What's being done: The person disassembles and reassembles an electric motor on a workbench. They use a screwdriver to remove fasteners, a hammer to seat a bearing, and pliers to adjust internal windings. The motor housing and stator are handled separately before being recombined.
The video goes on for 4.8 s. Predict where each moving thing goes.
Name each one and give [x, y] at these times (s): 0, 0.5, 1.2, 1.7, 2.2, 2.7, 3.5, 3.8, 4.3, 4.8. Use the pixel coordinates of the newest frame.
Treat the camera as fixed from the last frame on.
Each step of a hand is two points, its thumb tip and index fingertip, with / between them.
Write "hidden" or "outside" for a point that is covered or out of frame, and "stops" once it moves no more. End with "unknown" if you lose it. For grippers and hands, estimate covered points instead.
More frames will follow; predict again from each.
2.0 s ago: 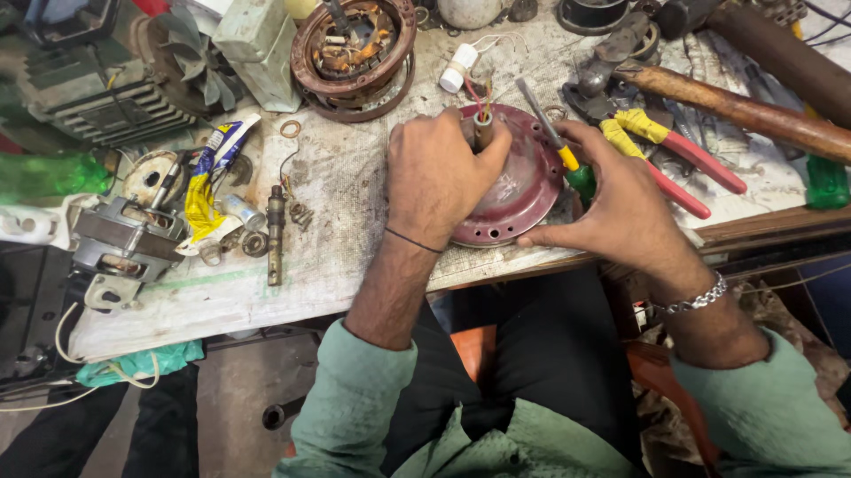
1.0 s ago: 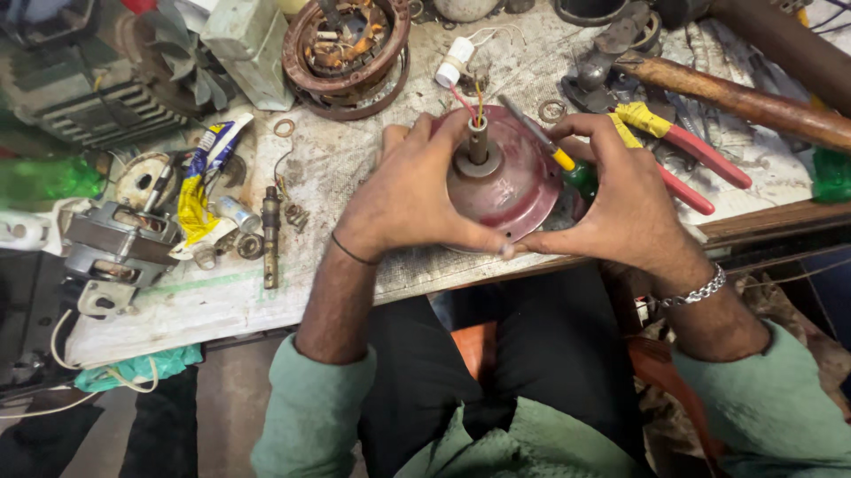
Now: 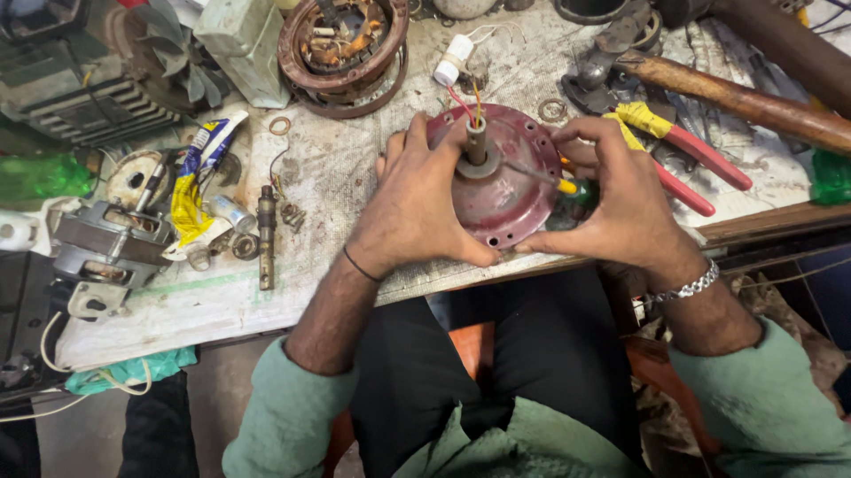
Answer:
maroon motor housing with shaft: [485, 178] [482, 185] [479, 183] [479, 183] [479, 183] [479, 183] [466, 183] [461, 184] [464, 185] [468, 188]
green-handled screwdriver: [562, 185] [580, 196] [627, 200] [396, 247] [395, 265] [384, 259] [367, 188] [364, 175] [356, 198] [348, 220]
amber-handled screwdriver: [566, 162] [566, 162] [566, 162] [580, 161] [616, 156] [591, 144] [571, 193] [558, 222] [564, 195] [564, 193]
left hand: [488, 260]/[461, 118] [485, 273]/[460, 128] [504, 284]/[438, 128] [405, 269]/[420, 248] [382, 285]/[393, 253] [363, 282]/[391, 249] [347, 211]/[370, 192] [343, 193]/[366, 180] [332, 218]/[358, 207] [330, 239]/[359, 223]
right hand: [524, 247]/[561, 132] [529, 247]/[563, 136] [623, 254]/[627, 186] [571, 173]/[574, 144] [606, 172]/[599, 143] [582, 158]/[571, 142] [577, 200]/[555, 193] [568, 235]/[558, 214] [566, 211]/[559, 198] [577, 204]/[568, 187]

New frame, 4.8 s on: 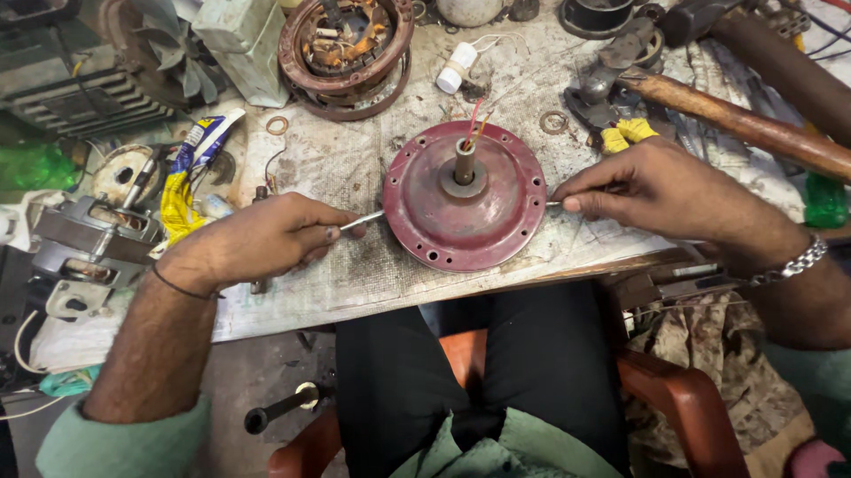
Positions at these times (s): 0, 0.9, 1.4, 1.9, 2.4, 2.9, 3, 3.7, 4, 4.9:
maroon motor housing with shaft: [464, 197] [466, 196] [462, 194] [459, 196] [459, 197] [453, 194] [452, 194] [448, 196] [447, 192] [441, 192]
green-handled screwdriver: [343, 227] [382, 288] [409, 302] [405, 302] [402, 285] [383, 264] [382, 265] [360, 244] [367, 236] [355, 237]
amber-handled screwdriver: [558, 203] [561, 201] [557, 204] [550, 225] [542, 228] [526, 243] [545, 235] [544, 203] [540, 182] [532, 175]
left hand: [325, 246]/[354, 230] [367, 307]/[396, 275] [404, 320]/[424, 281] [401, 320]/[413, 285] [383, 313]/[394, 292] [360, 297]/[376, 259] [364, 295]/[378, 260] [338, 265]/[367, 232] [338, 255]/[368, 233] [340, 251]/[363, 225]
right hand: [570, 214]/[561, 197] [570, 212]/[559, 194] [576, 219]/[559, 196] [561, 249]/[549, 220] [585, 267]/[568, 226] [553, 276]/[539, 242] [561, 260]/[543, 220] [561, 221]/[545, 207] [563, 183]/[541, 177] [545, 184]/[522, 173]

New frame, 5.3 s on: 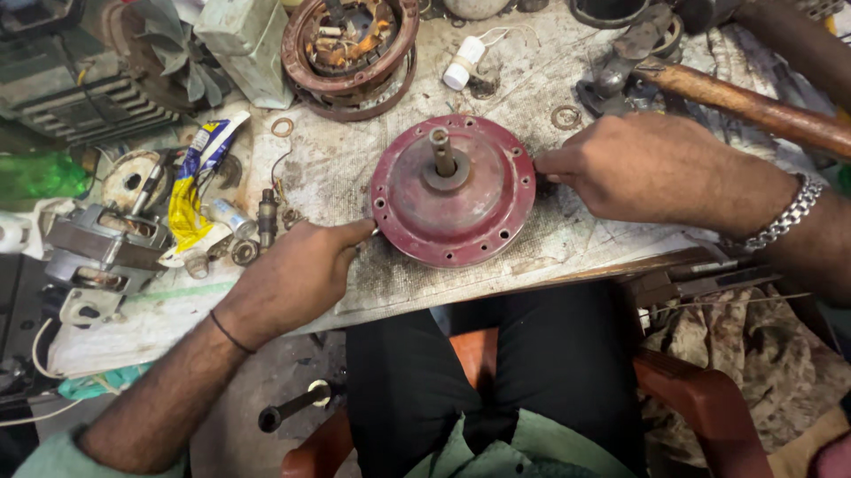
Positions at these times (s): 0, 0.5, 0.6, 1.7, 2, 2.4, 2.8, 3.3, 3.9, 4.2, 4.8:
green-handled screwdriver: [371, 234] [374, 233] [374, 230] [367, 232] [358, 224] [364, 225] [355, 221] [362, 231] [365, 239] [363, 238] [367, 233]
amber-handled screwdriver: [543, 175] [546, 170] [547, 167] [535, 160] [533, 160] [531, 155] [528, 165] [531, 159] [522, 141] [526, 163] [519, 142]
left hand: [351, 252]/[372, 230] [357, 245]/[378, 237] [357, 245]/[378, 235] [356, 240]/[375, 226] [350, 233]/[368, 221] [357, 234]/[373, 225] [351, 228]/[366, 215] [353, 237]/[367, 225] [356, 241]/[372, 229] [360, 250]/[369, 231] [360, 241]/[369, 234]
right hand: [581, 177]/[543, 169] [578, 167]/[537, 161] [586, 164]/[545, 163] [535, 170]/[531, 166] [542, 166]/[542, 164] [537, 159]/[536, 160] [527, 179]/[525, 180] [534, 170]/[535, 165] [519, 157]/[515, 146] [537, 173]/[542, 172] [517, 151]/[516, 155]

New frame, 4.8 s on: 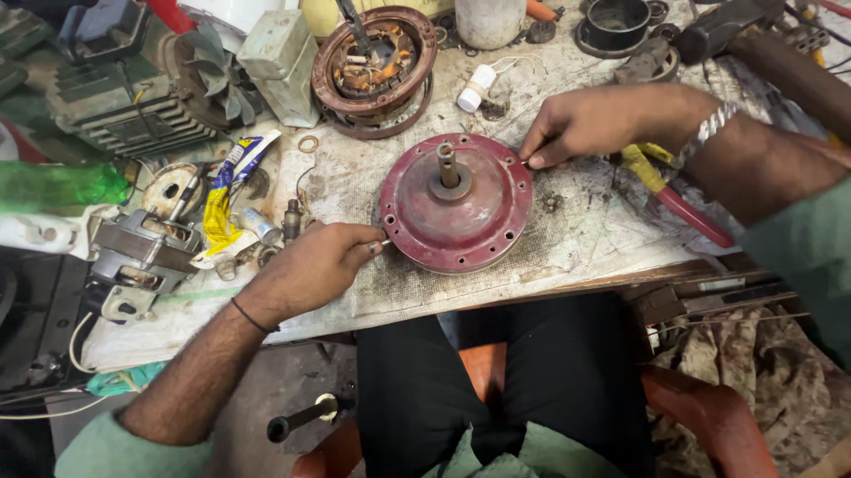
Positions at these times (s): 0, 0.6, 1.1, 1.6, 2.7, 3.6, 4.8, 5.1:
maroon motor housing with shaft: [455, 203] [456, 214] [454, 216] [455, 218] [453, 222] [454, 219] stops
green-handled screwdriver: [382, 244] [380, 249] [372, 231] [373, 227] [367, 224] [372, 240] [348, 202] [358, 167]
amber-handled screwdriver: [527, 162] [529, 174] [538, 197] [538, 199] [525, 176] [537, 199] [543, 184] [563, 151]
left hand: [375, 251]/[383, 246] [370, 258]/[381, 251] [357, 238]/[370, 244] [371, 233]/[372, 240] [369, 233]/[353, 246] [372, 242]/[340, 270] [335, 221]/[349, 203] [351, 174]/[367, 106]
right hand: [525, 171]/[524, 174] [531, 184]/[542, 191] [555, 197]/[564, 207] [540, 202]/[549, 207] [533, 184]/[528, 194] [538, 204]/[542, 211] [553, 188]/[565, 199] [581, 161]/[552, 131]

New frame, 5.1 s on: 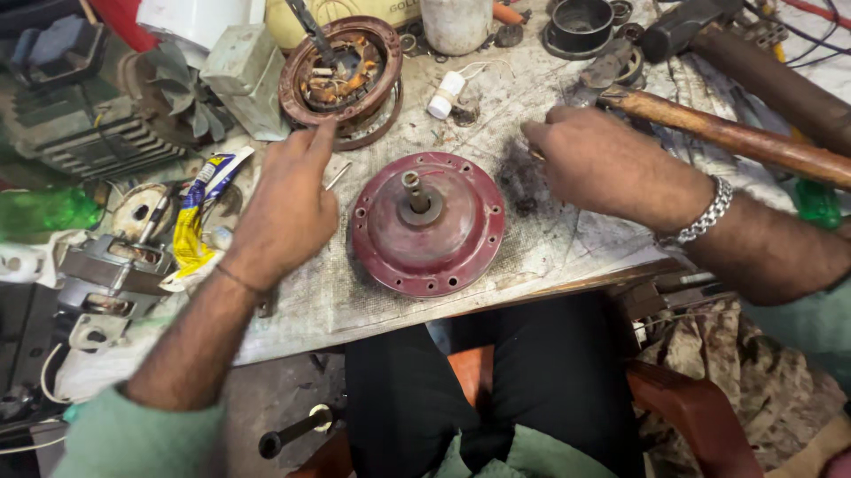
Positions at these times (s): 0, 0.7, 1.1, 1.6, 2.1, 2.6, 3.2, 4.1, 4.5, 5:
maroon motor housing with shaft: [427, 224] [437, 230] [436, 231] [445, 227] stops
green-handled screwdriver: [334, 179] [320, 237] stops
amber-handled screwdriver: [537, 154] [558, 172] stops
left hand: [327, 187]/[339, 118] [421, 191]/[401, 156] [427, 192]/[411, 161] [432, 198]/[417, 166] [437, 198]/[420, 172] [439, 198]/[424, 175] [439, 200]/[426, 179] [433, 196]/[419, 178] [438, 194]/[426, 174] [428, 198]/[418, 173]
right hand: [556, 162]/[526, 133] [412, 162]/[408, 140] [437, 178]/[425, 163] [442, 170]/[438, 159] [433, 169]/[418, 142] [450, 173]/[425, 136] [443, 187]/[432, 173] [432, 185]/[428, 168] [432, 175]/[424, 163] [566, 68]/[556, 40]

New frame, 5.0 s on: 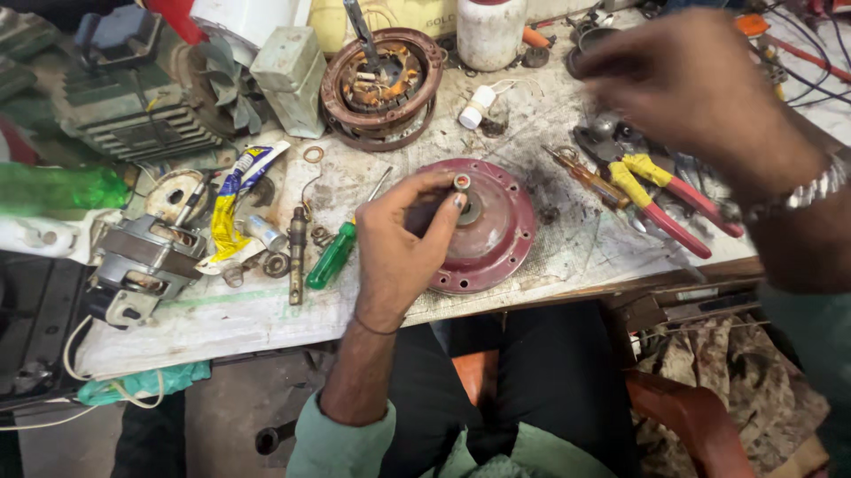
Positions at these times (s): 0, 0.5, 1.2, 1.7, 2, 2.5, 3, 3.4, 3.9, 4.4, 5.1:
maroon motor housing with shaft: [467, 226] [464, 226] [460, 224] [478, 186] [495, 148] [502, 141] [504, 151] [498, 153] [496, 170] [487, 173] [492, 185]
ball-peen hammer with light wooden handle: [609, 129] [688, 133] [629, 216] [721, 269] [674, 262] [831, 312] [646, 244] [632, 241] [737, 244] [808, 241] [817, 221]
left hand: [458, 199]/[449, 175] [496, 198]/[408, 195] [483, 201]/[404, 192] [517, 179]/[440, 108] [534, 154]/[489, 78] [540, 144]/[490, 91] [541, 155]/[485, 107] [532, 161]/[478, 115] [532, 181]/[485, 129] [515, 181]/[475, 141] [527, 185]/[473, 145]
right hand: [591, 90]/[582, 64] [684, 147]/[715, 137] [639, 258]/[649, 227] [687, 293]/[702, 276] [666, 292]/[679, 262] [754, 318]/[754, 275] [639, 298]/[668, 258] [644, 289]/[662, 278] [696, 302]/[691, 289] [716, 274]/[704, 273] [752, 254]/[734, 261]

